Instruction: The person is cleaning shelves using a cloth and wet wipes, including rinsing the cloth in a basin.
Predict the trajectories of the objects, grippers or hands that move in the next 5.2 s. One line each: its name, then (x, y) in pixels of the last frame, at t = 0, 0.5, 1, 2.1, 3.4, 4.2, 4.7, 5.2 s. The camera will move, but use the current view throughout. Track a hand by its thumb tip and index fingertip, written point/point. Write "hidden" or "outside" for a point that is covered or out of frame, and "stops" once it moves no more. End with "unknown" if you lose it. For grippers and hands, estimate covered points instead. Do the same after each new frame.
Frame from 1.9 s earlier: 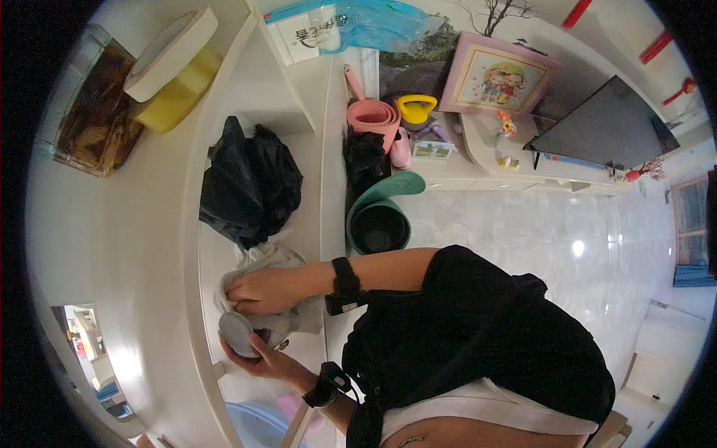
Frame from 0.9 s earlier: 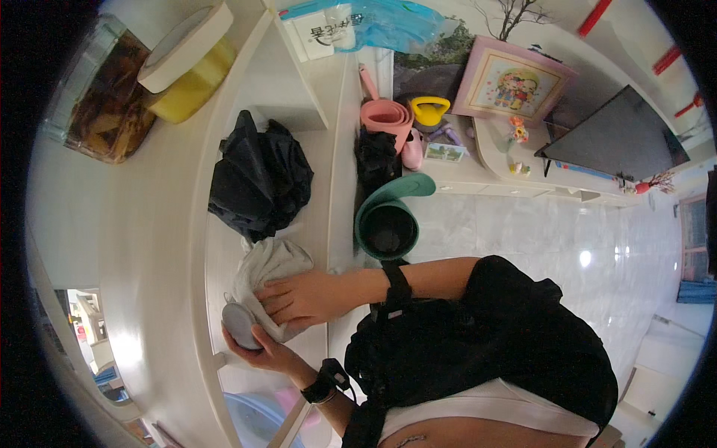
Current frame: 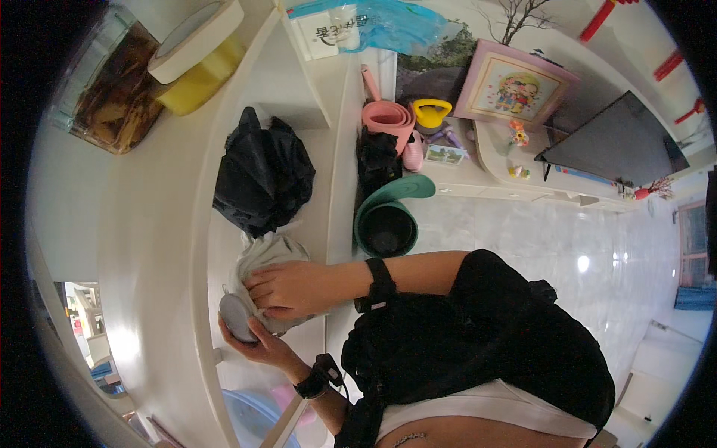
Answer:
light grey cleaning cloth: (272, 269) (269, 271) (268, 266) (272, 270) (271, 266) (281, 259) (280, 255) (275, 259)
right hand: (271, 317)/(258, 305) (261, 316)/(247, 305) (259, 302)/(248, 290) (250, 298)/(242, 289) (255, 289)/(246, 278) (271, 268)/(264, 265) (274, 274)/(260, 265) (264, 272)/(252, 267)

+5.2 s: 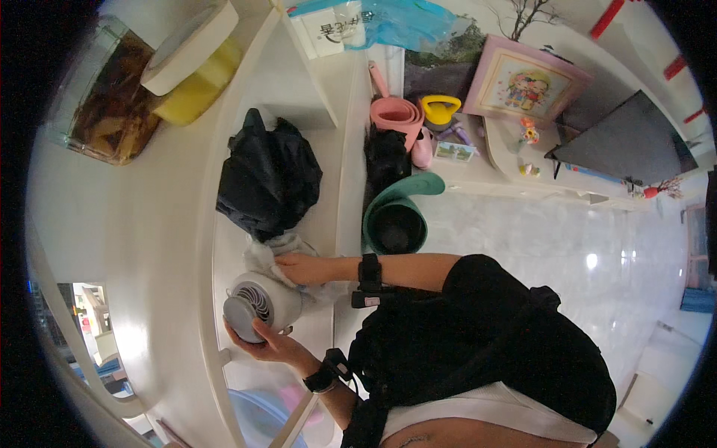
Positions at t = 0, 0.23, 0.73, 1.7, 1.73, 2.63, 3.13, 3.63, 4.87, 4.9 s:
light grey cleaning cloth: (282, 260) (279, 260) (271, 272) (283, 282) (284, 280) (273, 272) (274, 268) (280, 279) (277, 267) (274, 268)
right hand: (270, 273)/(258, 268) (279, 280)/(265, 270) (264, 289)/(251, 283) (257, 303)/(246, 292) (257, 299)/(249, 288) (273, 317)/(258, 303) (267, 321)/(256, 306) (260, 296)/(256, 291) (276, 292)/(260, 280) (272, 297)/(255, 284)

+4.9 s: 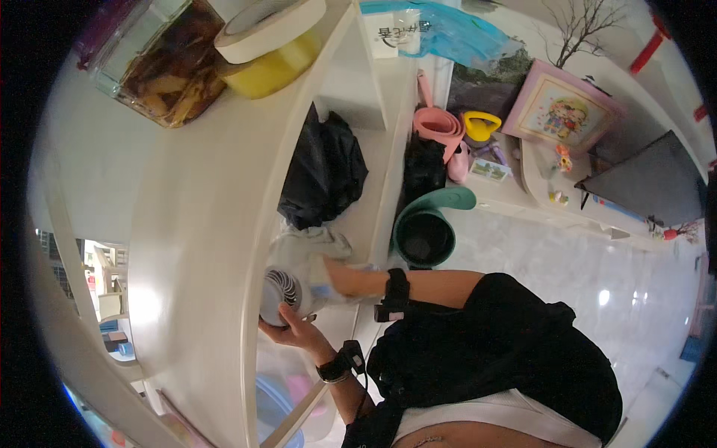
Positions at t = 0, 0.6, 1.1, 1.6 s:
light grey cleaning cloth: (307, 258) (326, 252) (326, 246) (308, 253)
right hand: (301, 285)/(285, 270) (345, 277)/(330, 261) (356, 270)/(347, 262) (305, 282)/(290, 271)

